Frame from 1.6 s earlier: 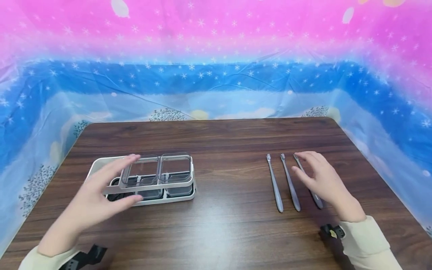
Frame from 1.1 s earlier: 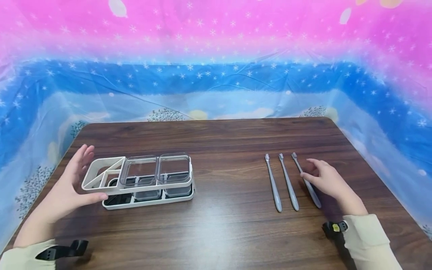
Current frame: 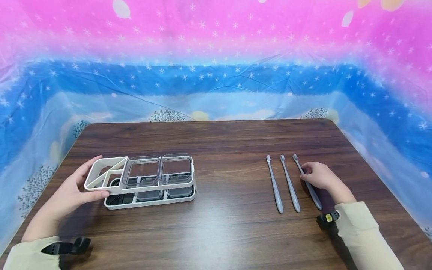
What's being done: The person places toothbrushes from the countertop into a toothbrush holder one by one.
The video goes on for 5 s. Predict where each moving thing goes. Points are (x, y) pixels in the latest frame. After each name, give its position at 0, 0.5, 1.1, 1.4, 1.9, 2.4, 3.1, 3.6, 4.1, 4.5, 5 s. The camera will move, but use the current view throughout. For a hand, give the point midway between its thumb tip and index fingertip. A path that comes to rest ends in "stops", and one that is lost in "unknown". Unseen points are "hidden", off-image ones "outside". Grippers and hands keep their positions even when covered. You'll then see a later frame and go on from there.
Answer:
gray toothbrush: (307, 181) (305, 174) (286, 154) (270, 150) (249, 143) (223, 136) (177, 130) (130, 128) (101, 144) (102, 153) (103, 161)
right hand: (293, 170) (292, 162) (275, 144) (260, 140) (241, 131) (215, 126) (172, 119) (127, 119) (99, 135) (100, 146) (104, 160)

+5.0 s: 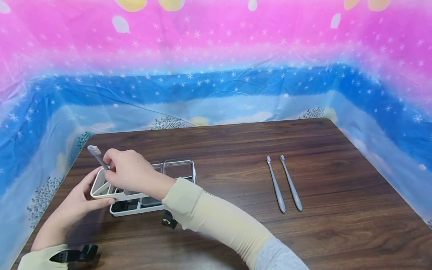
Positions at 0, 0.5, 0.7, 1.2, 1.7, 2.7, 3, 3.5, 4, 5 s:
gray toothbrush: (107, 168) (111, 172) (110, 173) (110, 175) (110, 175) (113, 178) stops
right hand: (108, 166) (112, 170) (111, 171) (111, 173) (111, 173) (202, 152) (234, 154) (268, 153) (276, 160) (278, 167)

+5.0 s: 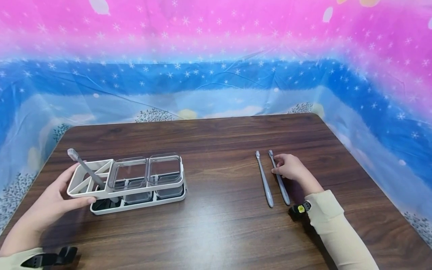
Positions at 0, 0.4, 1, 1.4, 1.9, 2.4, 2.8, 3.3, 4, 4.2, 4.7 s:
gray toothbrush: (279, 177) (279, 177) (279, 174) (279, 159) (264, 145) (233, 139) (210, 134) (183, 129) (136, 130) (120, 135) (95, 143)
right hand: (267, 162) (267, 162) (268, 158) (267, 144) (252, 129) (222, 124) (199, 120) (172, 115) (128, 119) (113, 123) (94, 135)

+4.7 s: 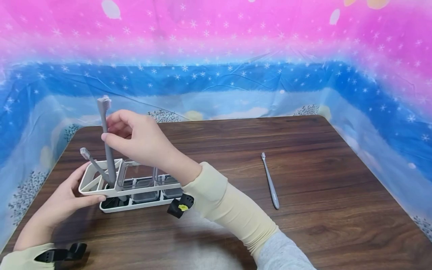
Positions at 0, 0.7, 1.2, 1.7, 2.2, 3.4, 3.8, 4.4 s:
gray toothbrush: (107, 142) (96, 165) (101, 172) (104, 175) (108, 171) (113, 171) stops
right hand: (106, 134) (97, 161) (103, 169) (106, 172) (109, 170) (131, 155) (172, 140) (232, 138)

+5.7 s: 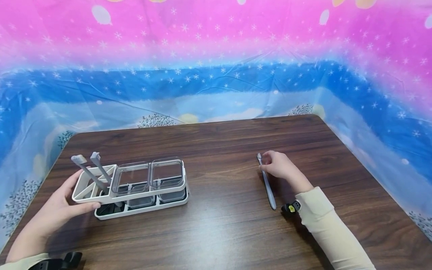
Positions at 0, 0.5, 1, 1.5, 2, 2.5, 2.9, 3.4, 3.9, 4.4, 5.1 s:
gray toothbrush: (267, 181) (266, 181) (267, 179) (265, 160) (254, 142) (229, 139) (207, 139) (167, 141) (119, 148) (91, 153) (86, 179)
right hand: (255, 160) (256, 169) (256, 166) (254, 147) (243, 129) (219, 126) (196, 126) (158, 129) (113, 139) (87, 145) (87, 174)

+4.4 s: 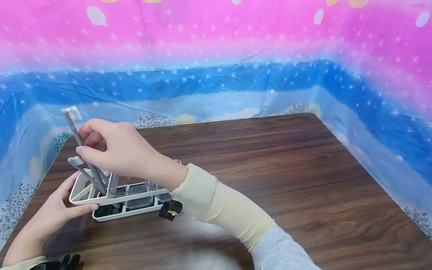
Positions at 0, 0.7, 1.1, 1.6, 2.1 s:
gray toothbrush: (86, 154) (81, 180) (86, 185) (89, 189) (86, 192)
right hand: (83, 146) (83, 176) (90, 183) (94, 188) (90, 190)

